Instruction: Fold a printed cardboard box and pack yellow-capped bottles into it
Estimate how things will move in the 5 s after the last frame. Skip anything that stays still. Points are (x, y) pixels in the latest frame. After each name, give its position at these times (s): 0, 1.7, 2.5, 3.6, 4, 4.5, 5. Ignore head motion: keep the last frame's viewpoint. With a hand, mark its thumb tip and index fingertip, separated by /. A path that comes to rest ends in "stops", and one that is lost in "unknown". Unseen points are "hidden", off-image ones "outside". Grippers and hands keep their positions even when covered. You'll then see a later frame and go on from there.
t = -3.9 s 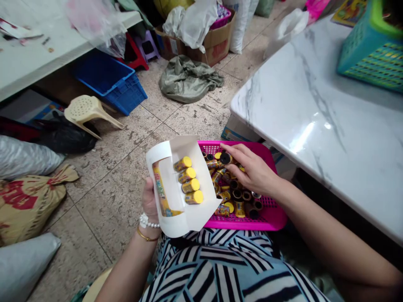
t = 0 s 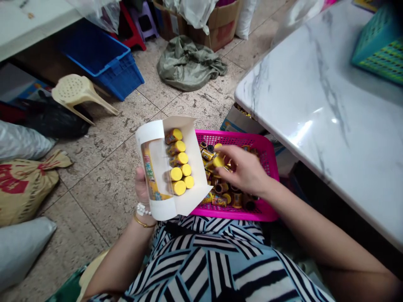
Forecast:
printed cardboard box with window: (171, 168) (175, 169) (181, 171) (174, 166) (179, 163) (177, 164) (175, 169)
small yellow-capped bottle: (188, 182) (192, 181) (198, 184) (192, 186) (194, 182) (192, 182) hidden
small yellow-capped bottle: (185, 169) (189, 169) (196, 170) (190, 172) (191, 169) (189, 170) hidden
small yellow-capped bottle: (180, 159) (187, 157) hidden (187, 160) stops
small yellow-capped bottle: (178, 188) (181, 188) (188, 190) (178, 190) (182, 187) (181, 188) hidden
small yellow-capped bottle: (175, 174) (178, 174) (186, 175) (176, 175) (179, 174) (178, 174) hidden
small yellow-capped bottle: (219, 161) (175, 161) (183, 162) (174, 162) stops
small yellow-capped bottle: hidden hidden (179, 136) (170, 137) stops
left hand: (140, 168)/(169, 151) (145, 164)/(165, 150) (155, 166)/(172, 158) (146, 166)/(161, 153) (151, 167)/(166, 154) (150, 167)/(167, 155) (152, 170)/(167, 162)
right hand: (219, 169)/(215, 158) (219, 177)/(219, 170) (181, 142)/(181, 132) (227, 183)/(221, 177) (234, 170)/(224, 156) (219, 182)/(216, 176) (176, 205)/(170, 185)

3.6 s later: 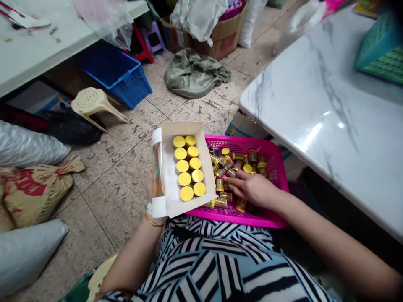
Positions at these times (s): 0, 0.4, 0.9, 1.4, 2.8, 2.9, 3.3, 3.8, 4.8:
small yellow-capped bottle: (186, 193) (190, 190) (190, 190) hidden (194, 192) (195, 192) (194, 192) (192, 191) (196, 189)
left hand: (157, 169)/(170, 157) (162, 170)/(175, 158) (161, 170)/(176, 159) (162, 173)/(176, 166) (164, 173)/(176, 162) (164, 173)/(176, 162) unknown
right hand: (234, 187)/(228, 180) (241, 173)/(230, 160) (226, 185)/(223, 180) (187, 205)/(181, 186) (209, 162)/(209, 143) (211, 160)/(213, 138) (211, 163)/(199, 145) (223, 205)/(219, 199) (200, 177)/(200, 175)

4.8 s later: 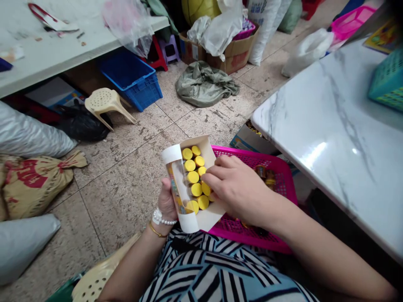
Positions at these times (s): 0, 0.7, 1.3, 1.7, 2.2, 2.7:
small yellow-capped bottle: hidden hidden (223, 215) (194, 177) (179, 179) (184, 180)
right hand: (208, 190)/(208, 188) (226, 171)/(222, 168) (224, 215)/(219, 209) (193, 184)/(186, 173) (234, 166)/(224, 161) (238, 170)/(228, 165)

